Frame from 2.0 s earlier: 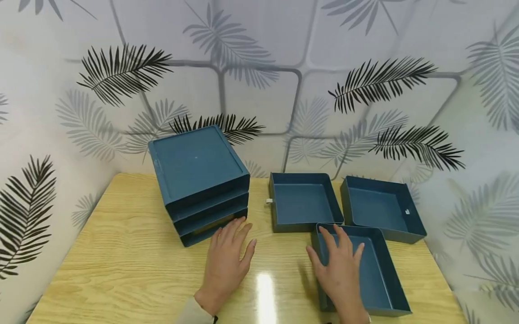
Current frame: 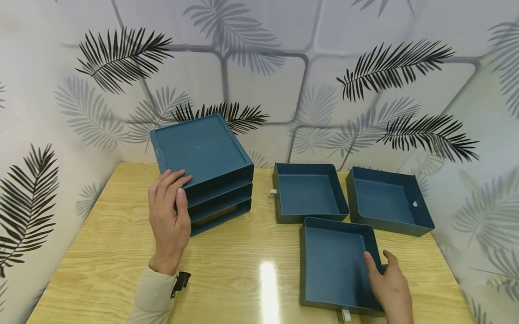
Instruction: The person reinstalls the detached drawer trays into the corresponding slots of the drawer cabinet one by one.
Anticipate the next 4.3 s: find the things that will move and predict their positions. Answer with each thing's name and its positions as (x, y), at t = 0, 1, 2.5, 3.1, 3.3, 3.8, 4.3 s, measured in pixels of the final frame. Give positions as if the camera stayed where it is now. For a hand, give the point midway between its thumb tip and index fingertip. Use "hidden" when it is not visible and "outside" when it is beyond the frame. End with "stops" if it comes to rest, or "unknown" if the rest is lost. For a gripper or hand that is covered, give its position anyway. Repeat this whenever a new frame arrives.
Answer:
blue drawer tray with white pull tab: (341, 266) (324, 266) (321, 270) (321, 270) (321, 269) (316, 260) (316, 260)
right hand: (369, 244) (352, 246) (345, 255) (333, 285) (328, 286) (326, 293) (324, 294)

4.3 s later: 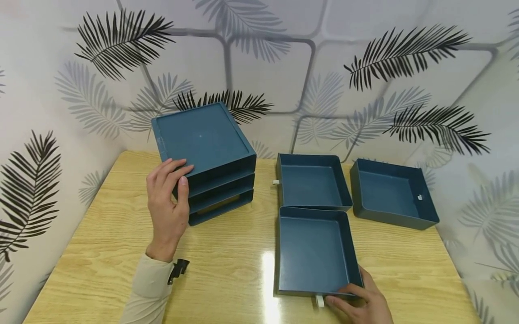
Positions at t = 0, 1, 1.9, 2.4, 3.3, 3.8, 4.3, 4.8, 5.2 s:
blue drawer tray with white pull tab: (318, 252) (303, 255) (288, 254) (277, 255) (264, 254) (258, 251) (256, 249) (254, 248) (252, 246)
right hand: (325, 286) (317, 287) (305, 281) (297, 281) (286, 280) (283, 278) (282, 275) (280, 274) (278, 271)

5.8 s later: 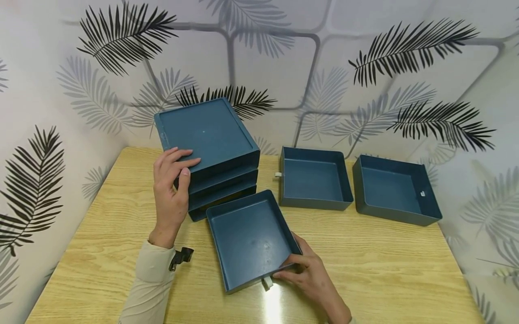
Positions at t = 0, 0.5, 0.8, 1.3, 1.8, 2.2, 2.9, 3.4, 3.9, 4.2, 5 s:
blue drawer tray with white pull tab: (252, 241) (246, 240) (243, 238) (242, 238) (238, 239) (237, 238) (237, 237) (233, 234) (231, 231) (231, 229) (230, 226)
right hand: (279, 265) (274, 264) (272, 262) (271, 262) (268, 262) (267, 259) (265, 257) (264, 252) (261, 244) (260, 241) (259, 235)

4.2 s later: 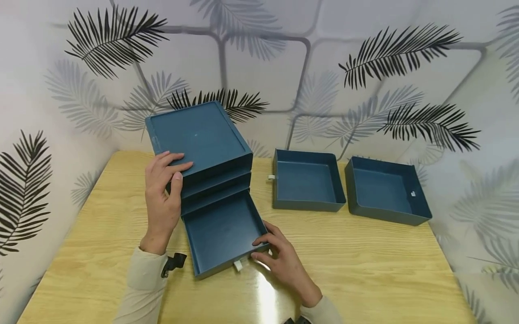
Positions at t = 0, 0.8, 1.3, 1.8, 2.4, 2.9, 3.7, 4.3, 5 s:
blue drawer tray with white pull tab: (225, 232) (224, 229) (224, 227) (224, 225) (223, 223) (221, 220) (221, 217) stops
right hand: (254, 244) (253, 237) (256, 225) (256, 221) (256, 215) (254, 210) (252, 205) (250, 202) (249, 197)

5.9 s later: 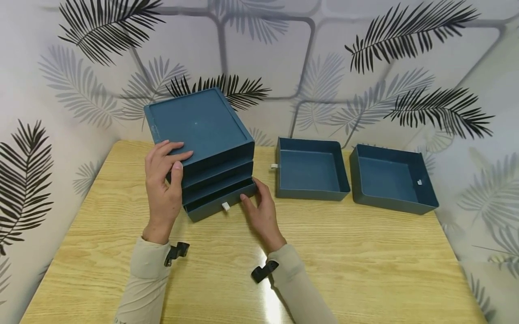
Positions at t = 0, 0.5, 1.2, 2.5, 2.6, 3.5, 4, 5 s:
right hand: (249, 184) (249, 184) (249, 183) (251, 189) (251, 191) (254, 200) (273, 200) (293, 195)

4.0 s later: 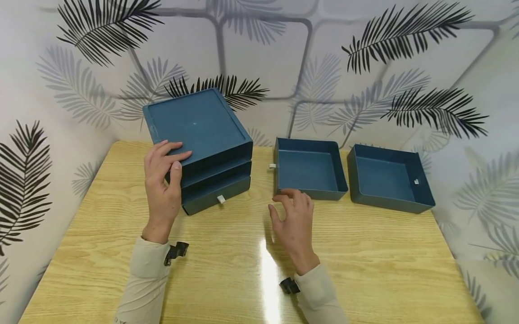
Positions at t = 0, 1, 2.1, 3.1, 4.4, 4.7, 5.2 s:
blue drawer tray with white pull tab: (310, 168) (310, 168) (309, 172) (309, 174) (299, 175) stops
right hand: (272, 200) (291, 195) (303, 194) (281, 199) (286, 206) (290, 208) (297, 208)

